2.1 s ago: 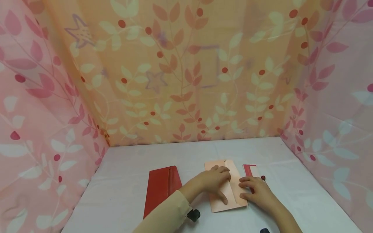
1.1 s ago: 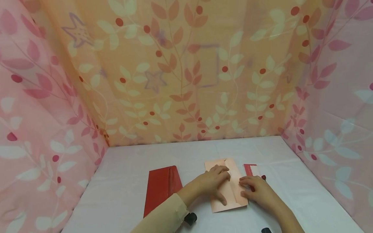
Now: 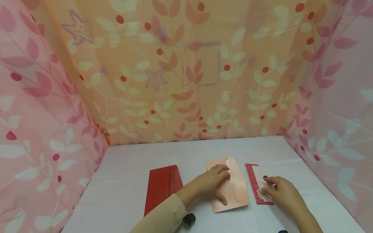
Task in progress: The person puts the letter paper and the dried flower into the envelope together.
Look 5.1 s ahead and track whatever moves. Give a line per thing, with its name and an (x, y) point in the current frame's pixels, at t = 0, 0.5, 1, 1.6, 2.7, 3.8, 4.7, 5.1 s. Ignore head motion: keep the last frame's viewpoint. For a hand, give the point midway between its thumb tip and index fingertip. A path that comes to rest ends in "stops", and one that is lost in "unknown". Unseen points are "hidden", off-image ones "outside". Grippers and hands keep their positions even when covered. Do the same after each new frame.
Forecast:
red and white letter paper: (258, 184) (260, 184) (259, 185) (257, 185) (260, 186) (253, 174) (237, 180) (237, 181)
right hand: (263, 186) (263, 189) (263, 190) (262, 190) (263, 188) (258, 178) (244, 183) (244, 183)

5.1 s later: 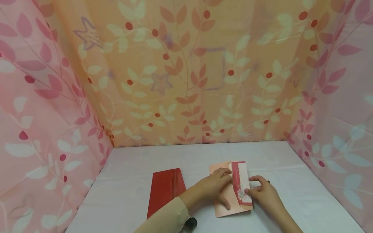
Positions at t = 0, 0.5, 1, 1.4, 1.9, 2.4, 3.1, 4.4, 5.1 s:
right hand: (247, 187) (244, 187) (242, 187) (241, 187) (240, 187) (239, 188) (236, 188) (235, 192) (234, 194)

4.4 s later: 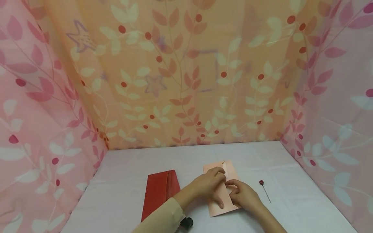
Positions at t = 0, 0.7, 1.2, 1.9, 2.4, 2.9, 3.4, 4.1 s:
right hand: (229, 192) (228, 194) (234, 187) (254, 182) (262, 186) stops

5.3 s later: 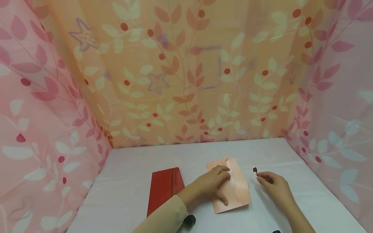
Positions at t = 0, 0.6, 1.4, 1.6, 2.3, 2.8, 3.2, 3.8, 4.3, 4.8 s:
dried red flower with stem: (256, 173) (242, 174) (230, 175) (229, 175) hidden hidden hidden hidden hidden hidden
right hand: (257, 177) (243, 177) (229, 180) (229, 181) (227, 184) (226, 187) (226, 188) (232, 188) (235, 189) (237, 189)

